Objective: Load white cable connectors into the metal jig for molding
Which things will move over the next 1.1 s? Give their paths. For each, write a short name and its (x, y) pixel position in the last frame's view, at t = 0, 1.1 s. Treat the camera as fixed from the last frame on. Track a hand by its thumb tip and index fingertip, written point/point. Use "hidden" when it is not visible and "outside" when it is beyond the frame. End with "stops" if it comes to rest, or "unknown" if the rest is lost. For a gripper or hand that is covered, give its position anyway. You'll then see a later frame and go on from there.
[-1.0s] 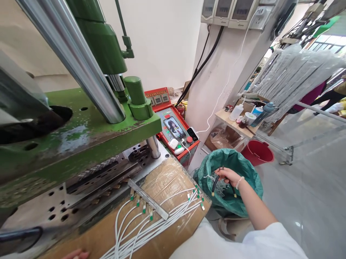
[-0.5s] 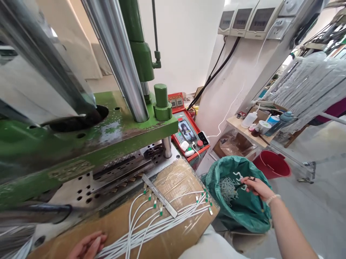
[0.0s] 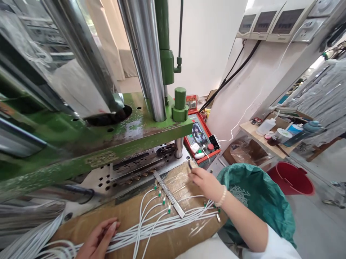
black-handled cutting pliers: (191, 165) (174, 161)
left hand: (115, 229)/(116, 223) (141, 222)/(144, 217)
right hand: (194, 181)/(187, 179) (175, 185)/(173, 167)

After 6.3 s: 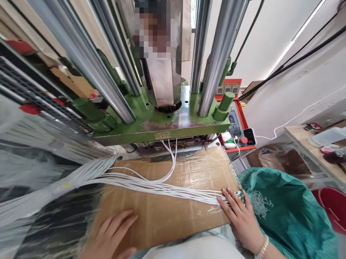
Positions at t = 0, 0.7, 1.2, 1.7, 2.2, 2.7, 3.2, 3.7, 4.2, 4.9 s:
metal jig bar: (180, 146) hidden hidden hidden (185, 141) (200, 159) stops
bunch of white cables with green connectors: hidden (182, 184) (198, 193) (195, 206) (188, 197) (187, 181) (188, 184) (184, 179) stops
left hand: (137, 238)/(143, 217) (171, 183)/(174, 187) (202, 199)/(198, 209) (207, 191)/(202, 201) (198, 187)/(198, 186) (200, 169)/(196, 171) (209, 174)/(204, 182) (198, 164)/(192, 168) (201, 168)/(194, 175) (201, 167)/(195, 175)
right hand: (229, 209)/(217, 198) (195, 187)/(191, 178) (200, 185)/(199, 182) (203, 183)/(194, 159) (182, 150)/(178, 144) (207, 177)/(200, 169) (203, 163)/(196, 167) (201, 172)/(197, 161) (201, 182)/(197, 163) (205, 181)/(198, 161)

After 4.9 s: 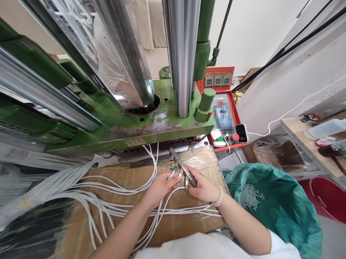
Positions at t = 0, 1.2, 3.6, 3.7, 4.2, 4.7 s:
black-handled cutting pliers: (197, 141) (197, 141) (192, 143) (190, 146) (206, 177) (212, 173)
metal jig bar: (183, 167) (182, 169) (182, 183) (182, 183) (183, 182) (185, 180)
bunch of white cables with green connectors: (166, 189) (165, 187) (163, 190) (159, 182) (162, 179) (164, 179)
left hand: (182, 176)/(178, 183) (177, 172)/(177, 178) (180, 233)/(194, 212) (183, 210)/(193, 198) (184, 190)/(187, 190) (183, 190)/(191, 189)
right hand: (189, 189)/(181, 167) (190, 190)/(181, 167) (195, 147)/(191, 144) (193, 150)/(190, 149) (205, 167)/(201, 167) (215, 182)/(212, 167)

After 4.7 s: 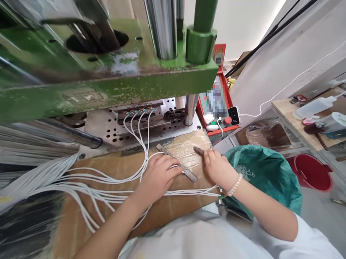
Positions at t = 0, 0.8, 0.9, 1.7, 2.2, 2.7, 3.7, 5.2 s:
black-handled cutting pliers: (204, 155) (201, 179) (201, 178) (201, 176) (201, 176) (202, 176) (202, 163) (198, 145)
left hand: (175, 172)/(184, 171) (180, 171)/(187, 171) (180, 172)/(187, 172) (179, 173)/(185, 171) (179, 174)/(185, 171) (179, 173)/(185, 171) (181, 172)/(185, 172) (181, 175)/(186, 173)
right hand: (208, 164)/(204, 150) (200, 187)/(201, 172) (201, 187)/(201, 171) (202, 186)/(200, 173) (203, 187)/(200, 173) (204, 186)/(202, 173) (207, 169)/(203, 170) (195, 151)/(196, 141)

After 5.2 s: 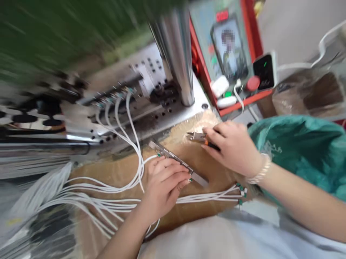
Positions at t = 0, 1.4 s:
metal jig bar: (111, 91) (121, 141)
bunch of white cables with green connectors: (123, 133) (42, 180)
bunch of white cables with green connectors: (151, 167) (157, 182)
left hand: (186, 181)/(191, 179) (70, 174)/(71, 168)
right hand: (202, 144)/(202, 128) (126, 134)/(131, 132)

